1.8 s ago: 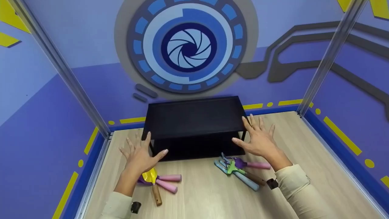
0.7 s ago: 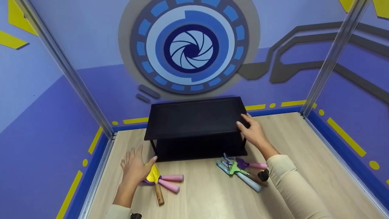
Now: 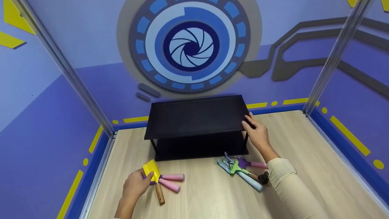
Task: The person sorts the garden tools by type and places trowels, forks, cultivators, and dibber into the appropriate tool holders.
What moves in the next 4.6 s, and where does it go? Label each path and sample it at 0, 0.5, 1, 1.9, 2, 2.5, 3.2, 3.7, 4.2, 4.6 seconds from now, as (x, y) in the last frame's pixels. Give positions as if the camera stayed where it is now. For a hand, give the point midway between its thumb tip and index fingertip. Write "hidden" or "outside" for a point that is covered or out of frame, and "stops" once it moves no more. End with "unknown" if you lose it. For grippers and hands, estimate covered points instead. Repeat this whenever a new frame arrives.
yellow trowel with wooden handle: (156, 179) (156, 179) (156, 179) (155, 179) (155, 179) (155, 179) (153, 179) (153, 178) (152, 175) (147, 172)
left hand: (152, 177) (152, 184) (154, 191) (160, 195) (161, 196) (163, 195) (162, 193) (163, 191) (161, 188) (157, 184)

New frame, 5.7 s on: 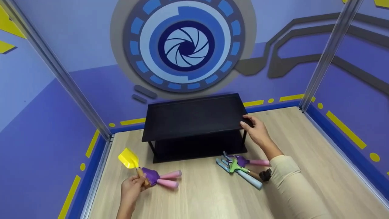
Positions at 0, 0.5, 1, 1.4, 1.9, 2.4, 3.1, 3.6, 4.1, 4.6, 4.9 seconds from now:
yellow trowel with wooden handle: (135, 166) (131, 158) (132, 153) (135, 148) (139, 144) (145, 142) (153, 138) (157, 136) (160, 134) (162, 130) (163, 126)
left hand: (147, 176) (142, 169) (143, 163) (146, 159) (151, 157) (157, 155) (163, 150) (164, 147) (165, 145) (166, 139) (167, 135)

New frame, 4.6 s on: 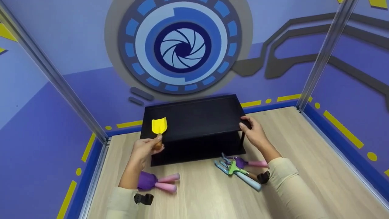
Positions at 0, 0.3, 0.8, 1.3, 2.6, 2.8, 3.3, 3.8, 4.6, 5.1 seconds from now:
yellow trowel with wooden handle: (159, 133) (161, 129) (162, 125) (162, 121) stops
left hand: (163, 142) (164, 138) (166, 135) (165, 131) stops

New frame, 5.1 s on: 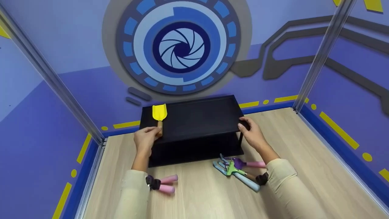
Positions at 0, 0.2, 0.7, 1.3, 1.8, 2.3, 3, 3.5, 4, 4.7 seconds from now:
left hand: (163, 130) (163, 130) (161, 130) (162, 129) (161, 129) (156, 129) (150, 153) (153, 171) (154, 184) (160, 188)

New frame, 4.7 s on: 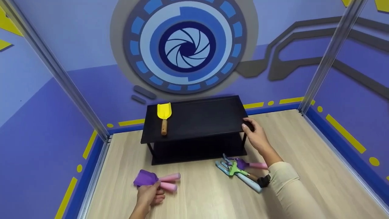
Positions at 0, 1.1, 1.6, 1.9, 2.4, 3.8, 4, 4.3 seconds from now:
purple trowel with pink handle: (156, 182) (154, 182) (154, 179) (154, 177) (151, 172) (136, 155) (135, 151) (139, 147)
left hand: (162, 186) (160, 182) (162, 181) (161, 180) (156, 175) (141, 159) (141, 155) (144, 152)

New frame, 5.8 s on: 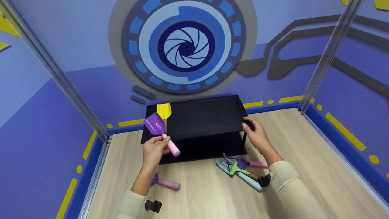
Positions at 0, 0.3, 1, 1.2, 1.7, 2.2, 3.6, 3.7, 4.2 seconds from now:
purple trowel with pink handle: (162, 134) (167, 133) (177, 130) (179, 128) (184, 124) (184, 124) (189, 121) stops
left hand: (171, 140) (175, 139) (185, 136) (187, 134) (192, 131) (192, 129) (195, 126) stops

